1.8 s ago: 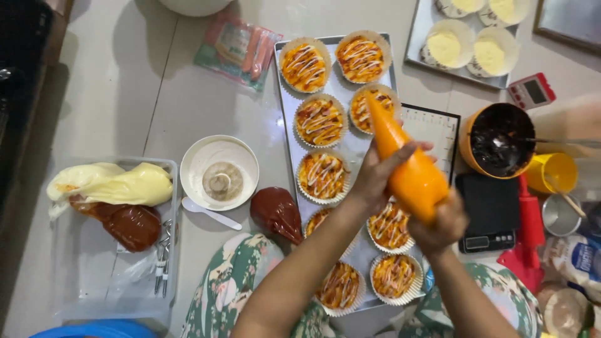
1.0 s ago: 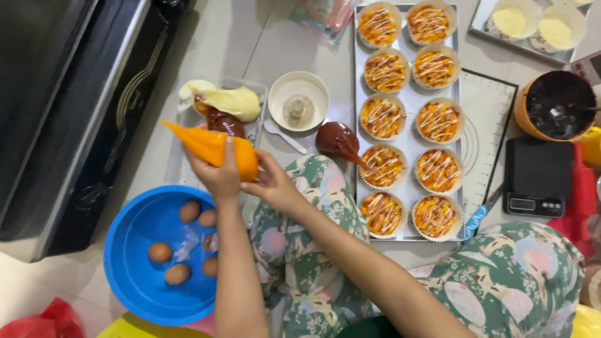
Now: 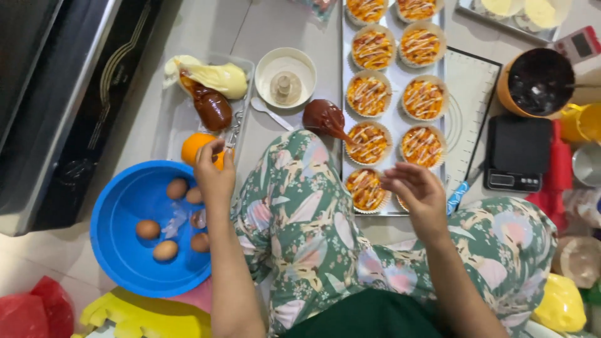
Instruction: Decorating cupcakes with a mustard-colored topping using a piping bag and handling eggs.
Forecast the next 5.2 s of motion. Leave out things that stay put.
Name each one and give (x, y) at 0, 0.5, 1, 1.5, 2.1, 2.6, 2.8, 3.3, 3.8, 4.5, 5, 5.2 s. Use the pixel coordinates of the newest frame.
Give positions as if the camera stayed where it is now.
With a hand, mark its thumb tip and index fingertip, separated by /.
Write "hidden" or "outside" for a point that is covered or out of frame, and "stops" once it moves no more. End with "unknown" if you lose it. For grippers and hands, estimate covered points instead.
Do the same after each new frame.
metal baking tray of topped buns: (394, 96) (394, 96) (400, 96) (397, 86) (396, 78) (395, 77) (396, 77) (397, 77) (397, 76) (395, 77) (401, 78) (400, 78)
left hand: (229, 152)/(222, 141) (410, 215)/(413, 202) (369, 174)/(346, 159) (362, 154)/(357, 151) (349, 162)/(340, 139) (335, 126)/(336, 121) (328, 117)/(326, 115) (329, 105)/(331, 109) (316, 101)/(308, 103) (331, 128)/(318, 116) (374, 168)/(372, 158) (365, 160)/(364, 152)
right hand: (395, 186)/(399, 166) (455, 198)/(461, 189) (456, 201)/(465, 190) (451, 195)/(450, 190) (449, 183)/(454, 175) (448, 183)/(453, 176) (448, 183)/(453, 175) (449, 183)/(454, 176) (448, 182)/(454, 174) (447, 184)/(453, 176) stops

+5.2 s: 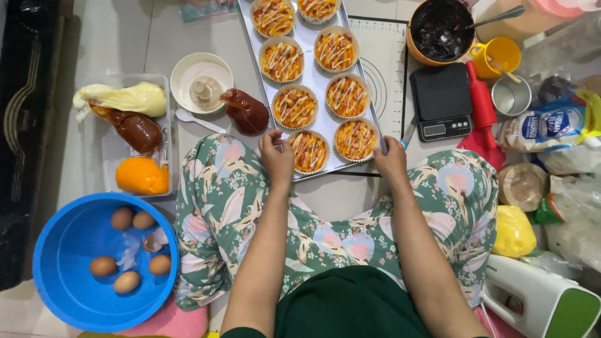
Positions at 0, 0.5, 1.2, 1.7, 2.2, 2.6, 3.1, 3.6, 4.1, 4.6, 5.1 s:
left hand: (287, 143)/(283, 135) (298, 134)/(284, 122) (360, 164)/(350, 131) (340, 153)/(337, 156) (353, 160)/(349, 161) (406, 181)/(418, 175) (492, 214)/(505, 212) (539, 250)/(552, 250) (591, 302)/(594, 305) (591, 300)/(595, 305) (575, 300)/(586, 305)
right hand: (376, 149)/(385, 137) (373, 142)/(394, 124) (463, 142)/(444, 97) (374, 164)/(356, 156) (390, 152)/(392, 141) (436, 159)/(442, 149) (497, 188)/(504, 181) (555, 231)/(564, 224) outside outside outside

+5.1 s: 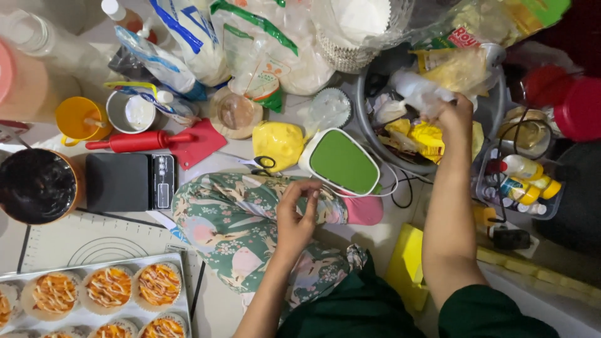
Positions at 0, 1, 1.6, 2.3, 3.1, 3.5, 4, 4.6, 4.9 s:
metal hand grater: hidden hidden hidden (171, 235) (110, 330) (138, 295) (183, 246) (270, 186) (285, 180)
white and green hand mixer: (339, 161) (339, 161) (339, 161) (339, 161) (321, 167) (345, 181) (312, 166) (350, 173) (350, 173)
white plastic bottle: (420, 92) (389, 111) stops
bright yellow packet with red logo: (430, 139) (430, 139) (430, 139) (430, 139) (430, 139) (430, 139) (430, 139) (451, 141) (443, 131)
left hand: (316, 191)/(321, 184) (323, 200)/(330, 193) (336, 213)/(343, 204) (226, 244)/(226, 219) (170, 311)/(170, 294) (195, 292)/(200, 275) (232, 260)/(239, 244) (306, 223)/(319, 210) (318, 219)/(330, 207)
right hand: (435, 98)/(440, 94) (462, 122)/(467, 129) (508, 139)/(496, 125) (268, 230)/(264, 235) (315, 200)/(326, 138) (353, 217)/(357, 157) (325, 192)/(318, 133) (447, 151)/(460, 151) (439, 130)/(443, 129)

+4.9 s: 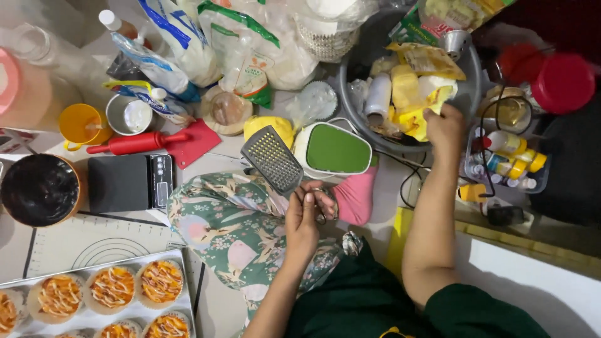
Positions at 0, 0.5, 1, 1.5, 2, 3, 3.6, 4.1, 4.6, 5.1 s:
metal hand grater: (273, 160) (278, 156) (267, 159) (274, 152) (309, 145) (301, 141) (295, 147) (289, 155) (207, 213) (146, 299)
bright yellow packet with red logo: (424, 111) (386, 90) (426, 126) stops
Palmia margarine packet: (429, 61) (429, 61) (429, 61) (443, 60) (459, 79) (459, 79) (459, 79) (459, 79) hidden hidden
yellow block in clear wrap: (405, 88) (405, 88) (405, 88) (405, 88) (405, 88) (405, 88) (402, 87) (388, 93) (353, 157) (353, 157)
left hand: (307, 194)/(318, 183) (311, 188)/(322, 176) (302, 190)/(314, 180) (302, 184)/(315, 174) (325, 178)/(335, 168) (320, 173)/(332, 164) (313, 182)/(325, 173) (302, 199)/(315, 189) (223, 270)/(226, 254) outside
right hand: (423, 112)/(426, 112) (369, 96)/(371, 100) (453, 107)/(464, 97) (481, 66)/(483, 55) (390, 71)/(387, 66) (400, 61)/(405, 43) (426, 109)/(425, 96) (384, 107)/(388, 69) (205, 252)/(180, 238) outside

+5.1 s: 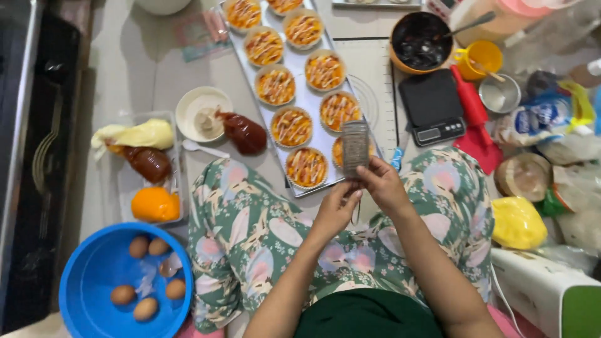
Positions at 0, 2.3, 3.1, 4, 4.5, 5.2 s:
metal hand grater: (355, 148) (393, 113) stops
clear plastic tub of ingredients: hidden outside (368, 174) (429, 224) (445, 231) (464, 235)
orange-wrapped cheese block: hidden hidden (484, 172) (484, 172) (484, 172) (466, 179)
clear bag with pale cheese piece: hidden hidden (419, 201) (466, 272) (476, 293) (476, 293)
green and white pouch: hidden hidden (361, 201) (361, 201) (361, 201) (437, 223)
left hand: (362, 190)/(361, 183) (182, 64)/(178, 56) (321, 207)/(320, 187) (383, 233)/(389, 200) (396, 245)/(400, 203) (404, 257)/(388, 188)
right hand: (356, 167)/(355, 159) outside (448, 234)/(436, 198) (496, 305)/(490, 298) (567, 250)/(577, 233) (458, 197)/(456, 189)

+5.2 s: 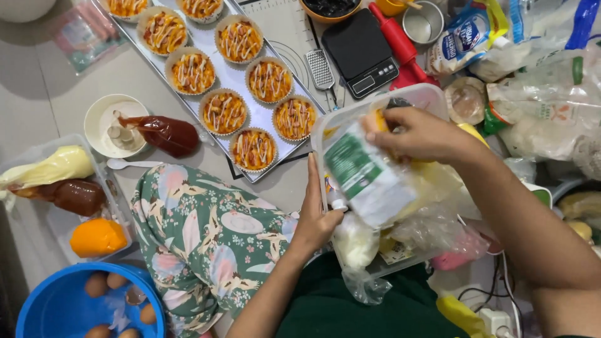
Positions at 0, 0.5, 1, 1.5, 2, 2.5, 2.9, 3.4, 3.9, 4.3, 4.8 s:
clear plastic tub of ingredients: (390, 183) (387, 182) (383, 174) (373, 174) (373, 175) (378, 177) (376, 176) (375, 178) (367, 181) (368, 176) (358, 164)
orange-wrapped cheese block: (377, 127) (367, 148) (472, 98) (364, 53) (362, 59) stops
clear bag with pale cheese piece: (427, 233) (427, 233) (427, 233) (427, 233) (427, 233) (423, 190) (486, 191) (410, 208) (448, 86) (419, 83) (419, 83)
green and white pouch: (368, 177) (350, 154) stops
left hand: (338, 220)/(311, 155) (337, 221)/(309, 154) (338, 196)/(319, 148) (330, 199)/(323, 166) (331, 201)/(324, 165) (328, 204)/(325, 171) (328, 205)/(325, 170) (328, 210)/(320, 164) (323, 213)/(321, 173) (322, 204)/(320, 172) (300, 182)/(283, 144)
right hand: (373, 147)/(376, 138) (383, 147)/(380, 119) (502, 73)/(500, 63) (365, 68)/(358, 44) (478, 196)/(442, 157) (457, 171)/(444, 168) (553, 159)/(535, 156) (447, 205)/(427, 196) (465, 90)/(475, 79) (432, 111)/(432, 104) (420, 207)/(401, 172)

